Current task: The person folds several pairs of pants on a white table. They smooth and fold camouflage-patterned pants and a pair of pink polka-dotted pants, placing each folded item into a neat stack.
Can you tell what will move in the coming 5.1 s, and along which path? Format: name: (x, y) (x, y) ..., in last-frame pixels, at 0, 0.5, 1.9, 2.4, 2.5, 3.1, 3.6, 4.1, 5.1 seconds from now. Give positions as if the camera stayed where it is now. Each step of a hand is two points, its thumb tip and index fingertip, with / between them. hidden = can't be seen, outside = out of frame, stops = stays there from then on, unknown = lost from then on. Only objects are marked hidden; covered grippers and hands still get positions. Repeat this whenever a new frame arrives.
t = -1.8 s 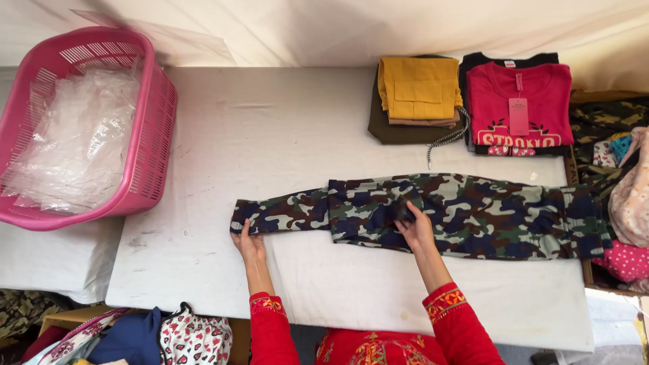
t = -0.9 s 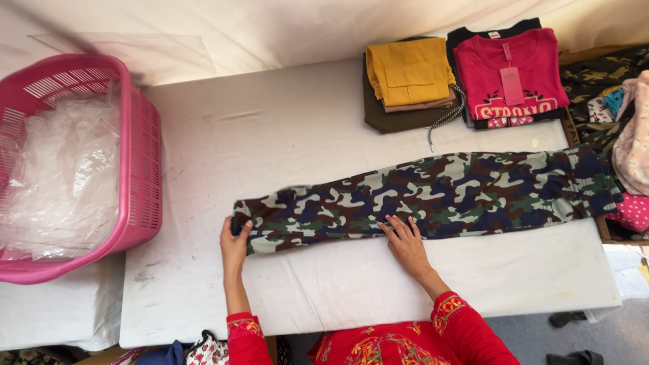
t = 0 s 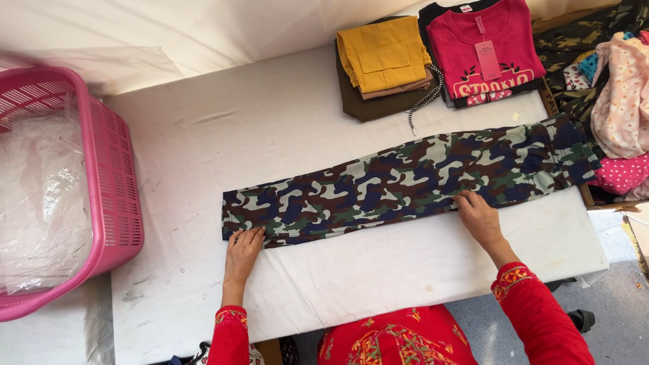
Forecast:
navy and grey camouflage pants: (411, 184) (411, 181) (401, 192) (378, 201) (380, 202) (390, 194) (394, 193) (411, 190) (415, 189)
left hand: (258, 240)/(262, 226) (250, 241)/(248, 238) (236, 242)/(224, 248) (248, 231)/(215, 239) (306, 217)/(279, 206) (385, 217)/(370, 193) (289, 245)/(264, 236) (298, 219)/(277, 199) (254, 237)/(237, 234)
right hand: (461, 205)/(457, 196) (479, 206)/(473, 196) (467, 203)/(477, 202) (519, 198)/(521, 199) (547, 192)/(543, 194) (547, 160)/(592, 146) (502, 156)/(511, 130) (386, 201)/(391, 172) (385, 201)/(391, 174)

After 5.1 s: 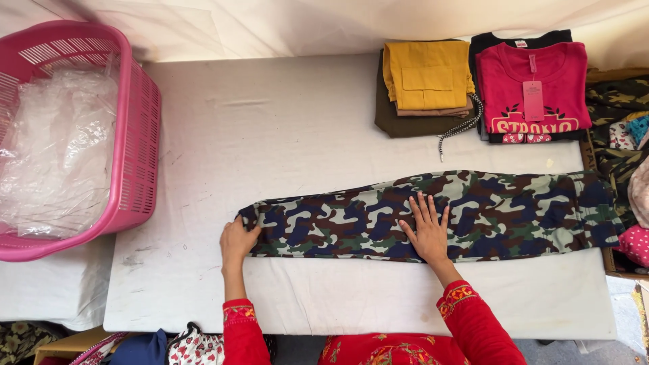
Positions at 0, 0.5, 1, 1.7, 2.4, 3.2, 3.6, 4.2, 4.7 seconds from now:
navy and grey camouflage pants: (431, 216) (428, 216) (444, 215) (445, 220) (471, 221) (486, 221) (472, 218) (462, 231) (465, 231)
left hand: (260, 228)/(244, 221) (236, 230)/(207, 230) (278, 218)/(264, 216) (308, 244)/(299, 222) (355, 241)/(346, 232) (395, 245)/(389, 219) (358, 227)/(342, 217) (420, 260)/(412, 229) (406, 248)/(399, 221)
right hand: (399, 222)/(411, 196) (400, 221)/(412, 195) (380, 217)/(388, 200) (294, 243)/(295, 213) (342, 213)/(343, 204) (400, 216)/(413, 193) (385, 220)/(399, 196) (429, 219)/(407, 217) (423, 220)/(441, 197)

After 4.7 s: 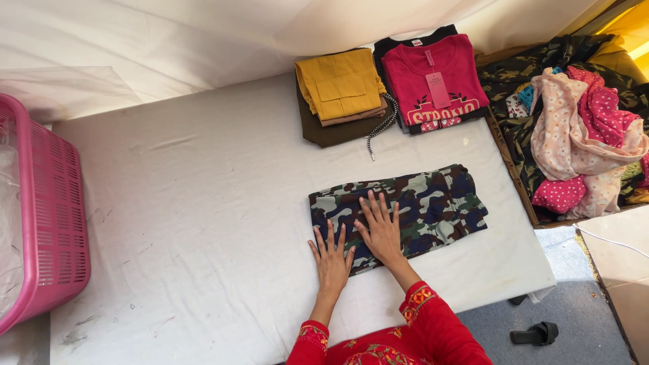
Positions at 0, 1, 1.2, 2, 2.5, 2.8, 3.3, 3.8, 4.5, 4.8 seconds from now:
navy and grey camouflage pants: (399, 218) (357, 236) (374, 225) (369, 228) (371, 232) (373, 242) (345, 226) (330, 214) (242, 103) (248, 112)
left hand: (354, 248)/(341, 225) (383, 261)/(376, 240) (375, 246)/(363, 222) (367, 221)/(354, 195) (333, 243)/(307, 237) (345, 252)/(337, 241) (334, 216)/(312, 190) (318, 248)/(323, 248) (227, 131)/(219, 131) (232, 136)/(222, 133)
right hand: (361, 218)/(371, 193) (360, 227)/(361, 223) (398, 214)/(405, 199) (373, 223)/(382, 196) (396, 223)/(418, 211) (394, 236)/(398, 237) (356, 241)/(353, 233) (346, 222)/(336, 218) (264, 111)/(254, 118) (279, 123)/(277, 129)

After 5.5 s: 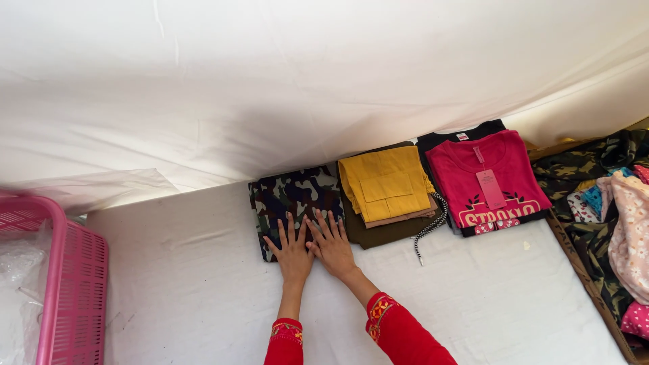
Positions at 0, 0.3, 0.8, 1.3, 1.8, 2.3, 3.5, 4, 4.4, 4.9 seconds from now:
navy and grey camouflage pants: (297, 210) (302, 212) (304, 209) (315, 205) (315, 205) (309, 208) (318, 215) stops
green and tan camouflage pants: hidden hidden hidden hidden (592, 249) (592, 249) (595, 265) (604, 297) (571, 302) outside
stack of folded mustard, tan and olive pants: (388, 193) (388, 193) (388, 193) (388, 193) (394, 189) (401, 198) stops
pale pink floral garment: (631, 233) (631, 233) (631, 233) (631, 233) (631, 233) (631, 233) (631, 233) (631, 233) outside outside
left hand: (313, 239)/(304, 215) (307, 230)/(284, 210) (299, 217)/(265, 199) (383, 240)/(369, 233) (379, 229)/(362, 224) (297, 238)/(278, 235) outside/(486, 359) (571, 346)/(518, 301) (463, 311)/(475, 308) outside
right hand: (306, 242)/(308, 218) (306, 246)/(312, 218) (338, 241)/(311, 222) (436, 225)/(451, 223) (435, 212)/(439, 215) (336, 249)/(325, 225) (593, 292)/(617, 284) (552, 340)/(544, 326) outside (639, 294)/outside

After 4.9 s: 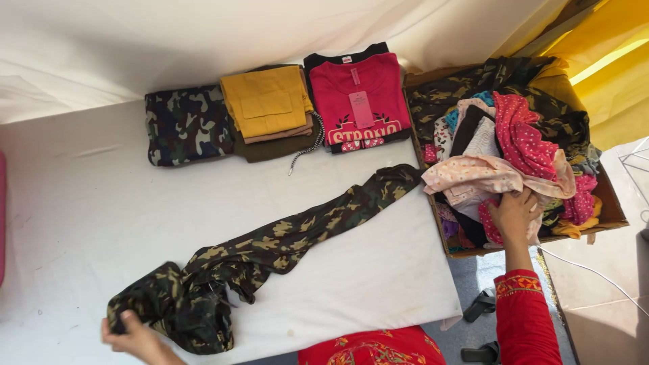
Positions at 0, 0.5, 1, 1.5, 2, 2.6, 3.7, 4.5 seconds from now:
green and tan camouflage pants: (248, 262) (242, 264) (247, 229) (256, 222) (260, 225) (269, 262) (278, 238) (226, 207)
pale pink floral garment: (494, 177) (418, 215) stops
left hand: (124, 310)/(106, 322) (240, 289)/(214, 274) (225, 284)/(224, 269) (226, 307)/(226, 287) (227, 279)/(228, 271) (187, 240)/(202, 246) (215, 218)/(222, 218) (260, 243)/(259, 236)
right hand: (486, 205)/(505, 190) (319, 251)/(315, 233) (371, 207)/(369, 198) (285, 263)/(281, 244) (316, 273)/(303, 238) (335, 248)/(334, 237) (342, 213)/(338, 218) (222, 173)/(224, 160)

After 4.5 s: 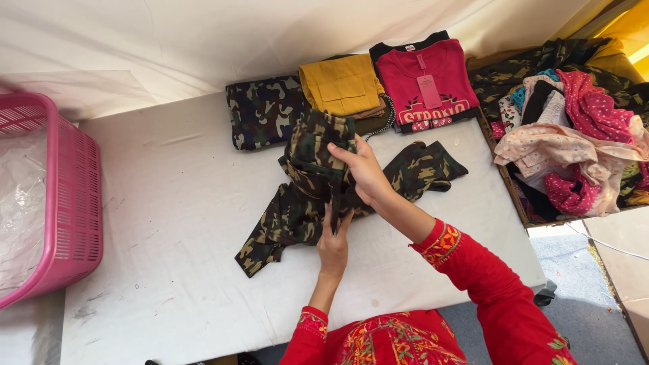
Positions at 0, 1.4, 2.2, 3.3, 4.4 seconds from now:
green and tan camouflage pants: (322, 182) (342, 195) (347, 172) (407, 219) (375, 219)
left hand: (342, 223)/(350, 211) (141, 266)/(140, 278) (188, 223)/(170, 221) (199, 287)/(187, 292) (190, 276)/(177, 280)
right hand: (331, 144)/(328, 134) (554, 146)/(535, 124) (529, 142)/(530, 125) (544, 200)/(557, 185) (509, 188)/(522, 180)

